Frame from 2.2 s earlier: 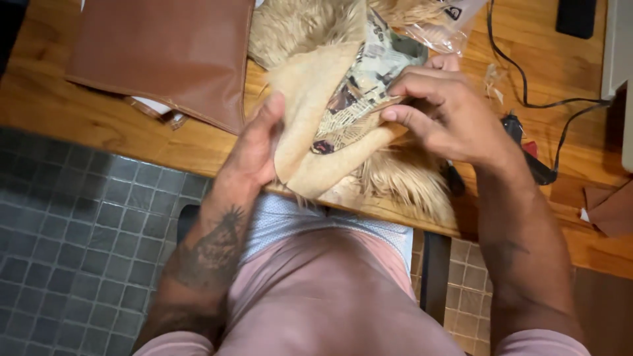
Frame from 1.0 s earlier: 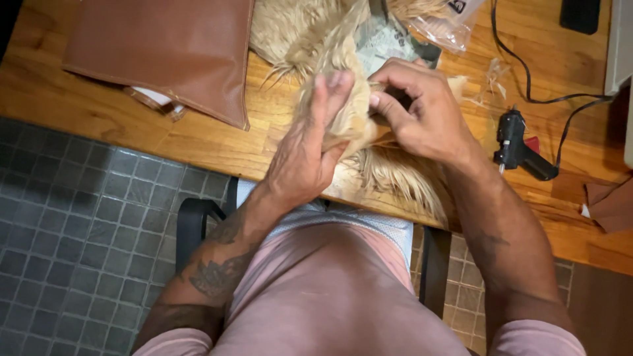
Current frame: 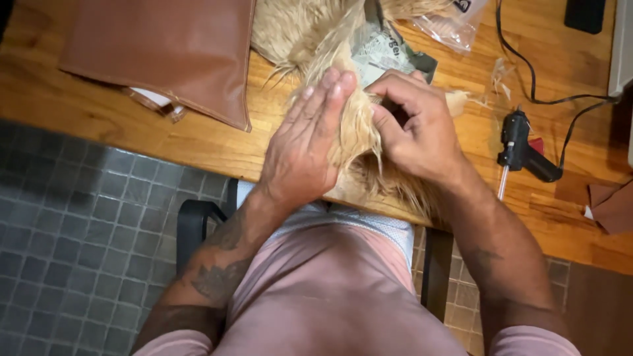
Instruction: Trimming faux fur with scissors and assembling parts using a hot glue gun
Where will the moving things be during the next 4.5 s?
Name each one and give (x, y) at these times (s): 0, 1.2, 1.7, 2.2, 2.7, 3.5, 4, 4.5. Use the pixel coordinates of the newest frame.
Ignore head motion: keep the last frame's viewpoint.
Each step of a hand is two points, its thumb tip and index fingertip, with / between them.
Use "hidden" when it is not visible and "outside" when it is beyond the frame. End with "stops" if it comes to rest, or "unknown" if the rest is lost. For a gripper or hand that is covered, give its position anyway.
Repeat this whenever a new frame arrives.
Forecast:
tan faux fur piece with newsprint-pattern lining: (358, 89) (374, 87) (367, 85) (369, 96) (436, 110) (370, 99) (357, 113) (366, 107)
left hand: (332, 137)/(340, 89) (349, 173)/(328, 115) (318, 123)/(349, 105) (367, 170)/(381, 151) (384, 197)/(392, 186) (357, 105)/(348, 87) (348, 87)/(336, 61) (340, 130)/(325, 116)
right hand: (368, 107)/(365, 110) (413, 106)/(410, 102) (399, 110)/(398, 104) (398, 140)/(402, 142) (417, 159)/(422, 164) (394, 131)/(412, 122) (365, 93)/(386, 85) (371, 65)/(398, 59)

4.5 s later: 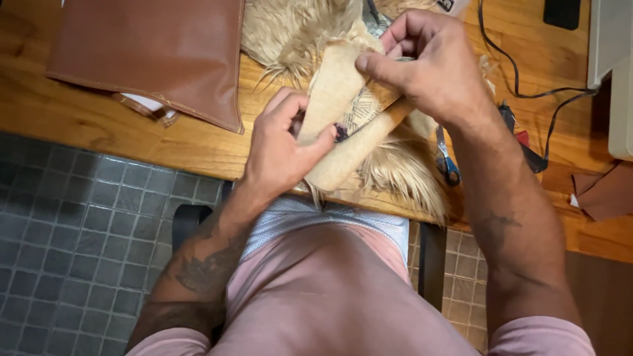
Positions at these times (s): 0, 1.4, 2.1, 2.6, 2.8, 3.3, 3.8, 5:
tan faux fur piece with newsprint-pattern lining: (356, 104) (354, 96) (372, 94) (401, 92) (411, 98) (409, 94) (393, 65) (374, 81)
left hand: (332, 127)/(316, 115) (320, 97)/(302, 109) (360, 118)/(352, 113) (382, 119)/(366, 109) (373, 133)/(382, 82) (351, 115)/(373, 57) (363, 109)/(364, 92) (365, 150)/(330, 72)
right hand: (359, 63)/(384, 56) (396, 100)/(401, 82) (363, 120)/(360, 68) (422, 76)/(407, 53) (446, 63)/(434, 42) (464, 77)/(459, 41) (431, 124)/(452, 102) (410, 124)/(445, 91)

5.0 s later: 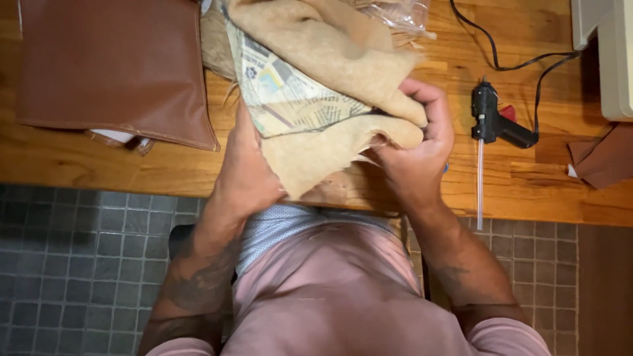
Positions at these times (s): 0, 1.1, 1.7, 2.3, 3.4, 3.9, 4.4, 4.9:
tan faux fur piece with newsprint-pattern lining: (326, 87) (323, 85) (319, 82) (319, 87) (326, 93) (335, 104) (339, 93) (337, 99)
left hand: (328, 159)/(281, 84) (308, 129)/(283, 101) (310, 133)/(295, 88) (312, 140)/(294, 93) (325, 150)/(305, 99) (311, 151)/(290, 98) (274, 96)/(276, 78) (304, 128)/(297, 87)
right hand: (371, 126)/(402, 87) (380, 155)/(402, 93) (369, 134)/(379, 85) (363, 141)/(378, 93) (371, 142)/(394, 143) (374, 164)/(371, 161) (441, 147)/(446, 146) (406, 92)/(401, 80)

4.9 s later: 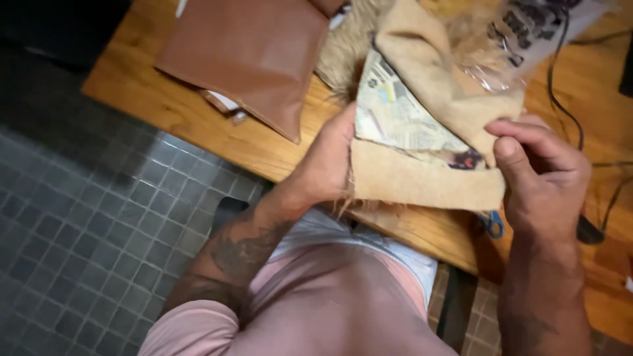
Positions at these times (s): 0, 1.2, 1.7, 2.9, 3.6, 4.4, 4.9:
tan faux fur piece with newsprint-pattern lining: (430, 124) (429, 112) (416, 115) (416, 113) (418, 112) (417, 115) (417, 118)
black hot glue gun: (586, 227) outside (535, 206) (494, 187) (532, 195) (518, 209) (491, 199)
left hand: (394, 139)/(398, 103) (365, 96)/(406, 96) (355, 93)/(388, 99) (358, 95)/(394, 95) (360, 102)/(383, 97) (358, 92)/(395, 91) (356, 99)/(382, 106)
right hand: (498, 138)/(494, 126) (610, 198)/(621, 192) (516, 228)/(511, 179) (483, 197)/(486, 196) (518, 204)/(519, 203) (507, 219)/(521, 209) (477, 206)/(501, 218)

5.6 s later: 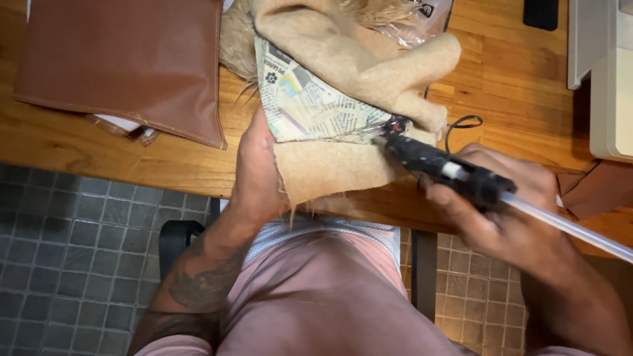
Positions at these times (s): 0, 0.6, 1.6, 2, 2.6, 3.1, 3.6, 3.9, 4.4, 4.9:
black hot glue gun: (447, 171) (477, 161) (475, 170) (442, 166) (456, 169) (433, 176) (435, 170) (434, 173) (544, 157) (477, 118)
left hand: (277, 96)/(307, 96) (278, 98)/(305, 85) (277, 94)/(310, 82) (279, 95)/(313, 88) (279, 95)/(312, 93) (277, 98)/(309, 104) (286, 105)/(308, 104) (281, 96)/(314, 93) (272, 96)/(307, 92) (266, 91)/(312, 86)
right hand: (433, 187)/(449, 186) (464, 174)/(480, 180) (459, 185)/(467, 178) (429, 184)/(452, 185) (437, 188)/(450, 182) (421, 192)/(451, 202) (420, 187)/(435, 186) (424, 189)/(438, 190) (508, 161)/(530, 160) (474, 152)/(501, 111)

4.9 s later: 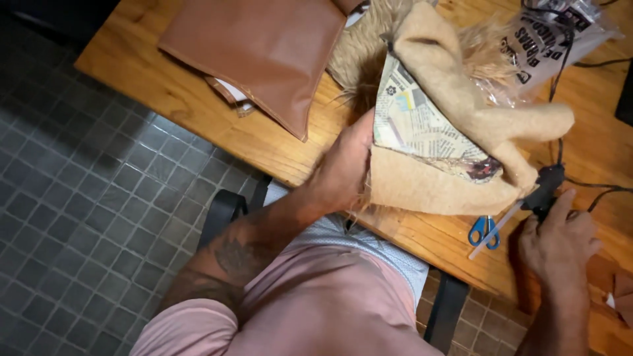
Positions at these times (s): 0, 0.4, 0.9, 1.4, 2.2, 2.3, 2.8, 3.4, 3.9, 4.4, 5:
tan faux fur piece with newsprint-pattern lining: (450, 136) (450, 132) (448, 140) (453, 124) (469, 125) (471, 125) (467, 129) (453, 148) (457, 149) (459, 150) (466, 151)
black hot glue gun: (544, 191) (554, 205) stops
left hand: (380, 99)/(416, 108) (394, 101)/(428, 118) (403, 101)/(430, 113) (412, 154)/(419, 113) (444, 173)/(439, 139) (443, 173)/(438, 138) (435, 176)/(430, 135) (438, 211)/(406, 139) (441, 208)/(411, 148) (436, 204)/(424, 155) (433, 189)/(430, 165)
right hand: (531, 223)/(572, 193) (470, 250)/(451, 224) (412, 222)/(419, 221) (415, 205)/(445, 186) (397, 203)/(468, 171) (395, 204)/(472, 174) (486, 201)/(542, 186) (463, 210)/(505, 177) (466, 206)/(502, 190) (467, 208)/(502, 194) (492, 201)/(517, 188)

